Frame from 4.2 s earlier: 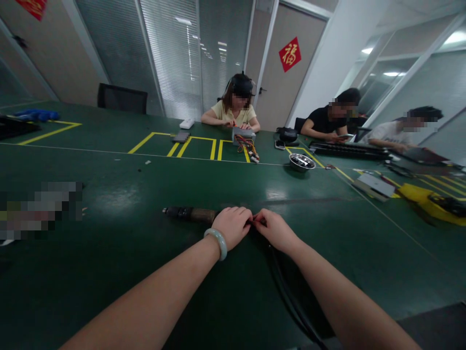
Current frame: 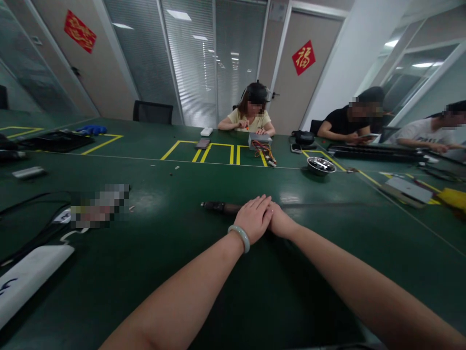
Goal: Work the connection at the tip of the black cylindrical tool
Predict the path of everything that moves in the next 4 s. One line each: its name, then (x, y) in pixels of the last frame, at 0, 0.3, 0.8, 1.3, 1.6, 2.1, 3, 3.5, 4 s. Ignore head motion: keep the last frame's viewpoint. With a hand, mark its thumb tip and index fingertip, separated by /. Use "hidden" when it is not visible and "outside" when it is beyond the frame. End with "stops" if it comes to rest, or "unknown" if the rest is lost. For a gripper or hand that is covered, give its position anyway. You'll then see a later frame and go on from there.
black cable with connector: (320, 277) (320, 277) (317, 294) (305, 285) (305, 283) (308, 282) stops
left hand: (272, 211)/(272, 198) (267, 210)/(269, 198) (269, 222)/(274, 214) (271, 221)/(273, 214) (272, 220)/(272, 214) (270, 223)/(271, 218) stops
right hand: (259, 218)/(254, 205) (271, 222)/(267, 209) (280, 247)/(287, 251) (280, 231)/(277, 234) (281, 231)/(275, 232) (283, 223)/(281, 223) stops

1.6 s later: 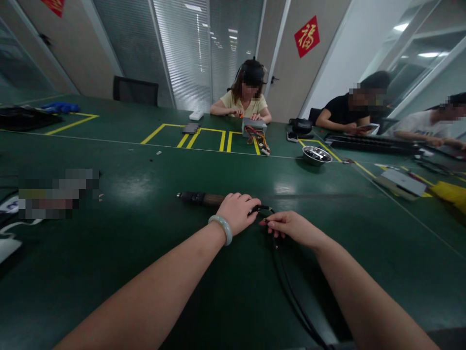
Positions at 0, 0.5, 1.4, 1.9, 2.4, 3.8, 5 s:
black cylindrical electric screwdriver: (221, 201) (220, 204) (222, 204) (222, 204) (222, 204) (235, 204) (214, 201)
black cable with connector: (288, 287) (293, 284) (294, 286) (293, 287) (294, 288) (303, 290) (290, 284)
right hand: (268, 225)/(262, 225) (270, 215)/(269, 215) (269, 217)/(270, 218) (268, 217)/(269, 218) (267, 216)/(268, 217) (281, 209)/(283, 210) (265, 213)/(266, 213)

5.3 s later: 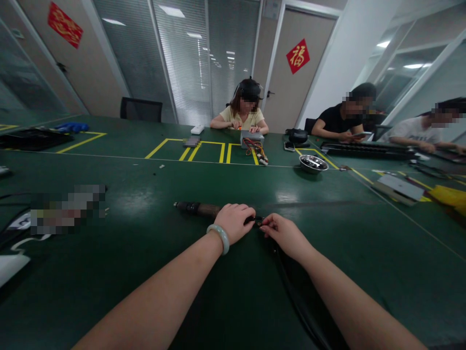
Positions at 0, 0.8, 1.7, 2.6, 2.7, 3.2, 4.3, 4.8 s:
black cylindrical electric screwdriver: (218, 211) (218, 212) (217, 213) (219, 213) (217, 213) (212, 213) hidden (400, 241)
black cable with connector: (291, 294) (295, 293) (296, 297) (300, 300) (299, 302) (293, 313) hidden outside
left hand: (255, 222)/(254, 218) (254, 222)/(255, 218) (254, 222)/(254, 220) (254, 223)/(254, 221) (254, 223)/(254, 220) (252, 223)/(255, 218) (261, 231)/(263, 213) (258, 228)/(260, 214)
right hand: (264, 227)/(264, 226) (264, 228)/(263, 227) (264, 226)/(263, 225) (261, 223)/(258, 212) (260, 222)/(256, 215) (259, 221)/(259, 219) unknown

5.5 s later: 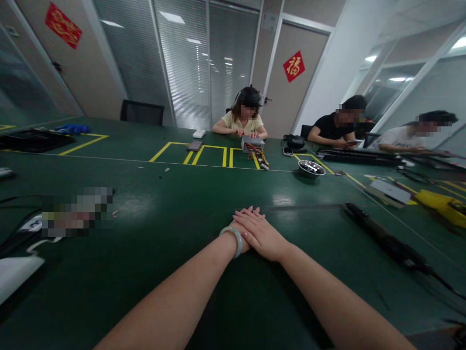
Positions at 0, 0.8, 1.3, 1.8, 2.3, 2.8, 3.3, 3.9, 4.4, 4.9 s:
black cylindrical electric screwdriver: (383, 237) hidden hidden (308, 227) (229, 215) (230, 215) (230, 220) (236, 217) stops
black cable with connector: (450, 290) (450, 290) (450, 290) (450, 290) (450, 290) (314, 272) (298, 285) (303, 285) (307, 288) (308, 287)
left hand: (260, 235)/(268, 219) (264, 231)/(265, 217) (263, 230)/(264, 216) (267, 224)/(268, 206) (258, 212)/(254, 200) (266, 230)/(254, 211) (266, 227)/(252, 214) (263, 225)/(267, 217) (267, 230)/(267, 224) (265, 230)/(267, 225)

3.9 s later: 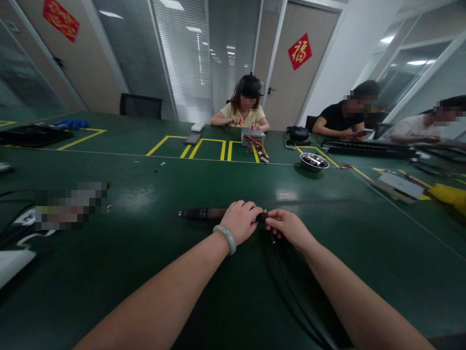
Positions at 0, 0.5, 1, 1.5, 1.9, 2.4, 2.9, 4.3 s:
right hand: (267, 220)/(266, 220) (270, 226)/(274, 227) (272, 228)/(274, 228) (270, 228)/(272, 229) stops

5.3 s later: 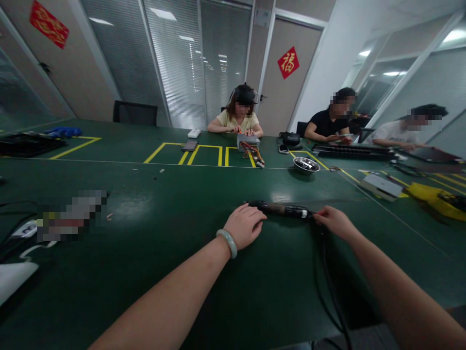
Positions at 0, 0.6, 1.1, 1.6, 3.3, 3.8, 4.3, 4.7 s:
black cylindrical electric screwdriver: (278, 209) (367, 228) (359, 227) (359, 227) (359, 228) (343, 228) (330, 228) (248, 226)
black cable with connector: (328, 282) (403, 313) (423, 288) (423, 288) (423, 288) hidden hidden hidden
left hand: (261, 223)/(267, 219) (262, 227)/(259, 212) (258, 229)/(258, 213) (254, 236)/(257, 215) (262, 229)/(259, 212) (262, 228)/(258, 212) (263, 218)/(256, 198) (273, 225)/(274, 203)
right hand: (315, 216)/(318, 218) (403, 263)/(405, 268) (268, 231)/(263, 211) (239, 243)/(230, 224) (332, 204)/(344, 201) unknown

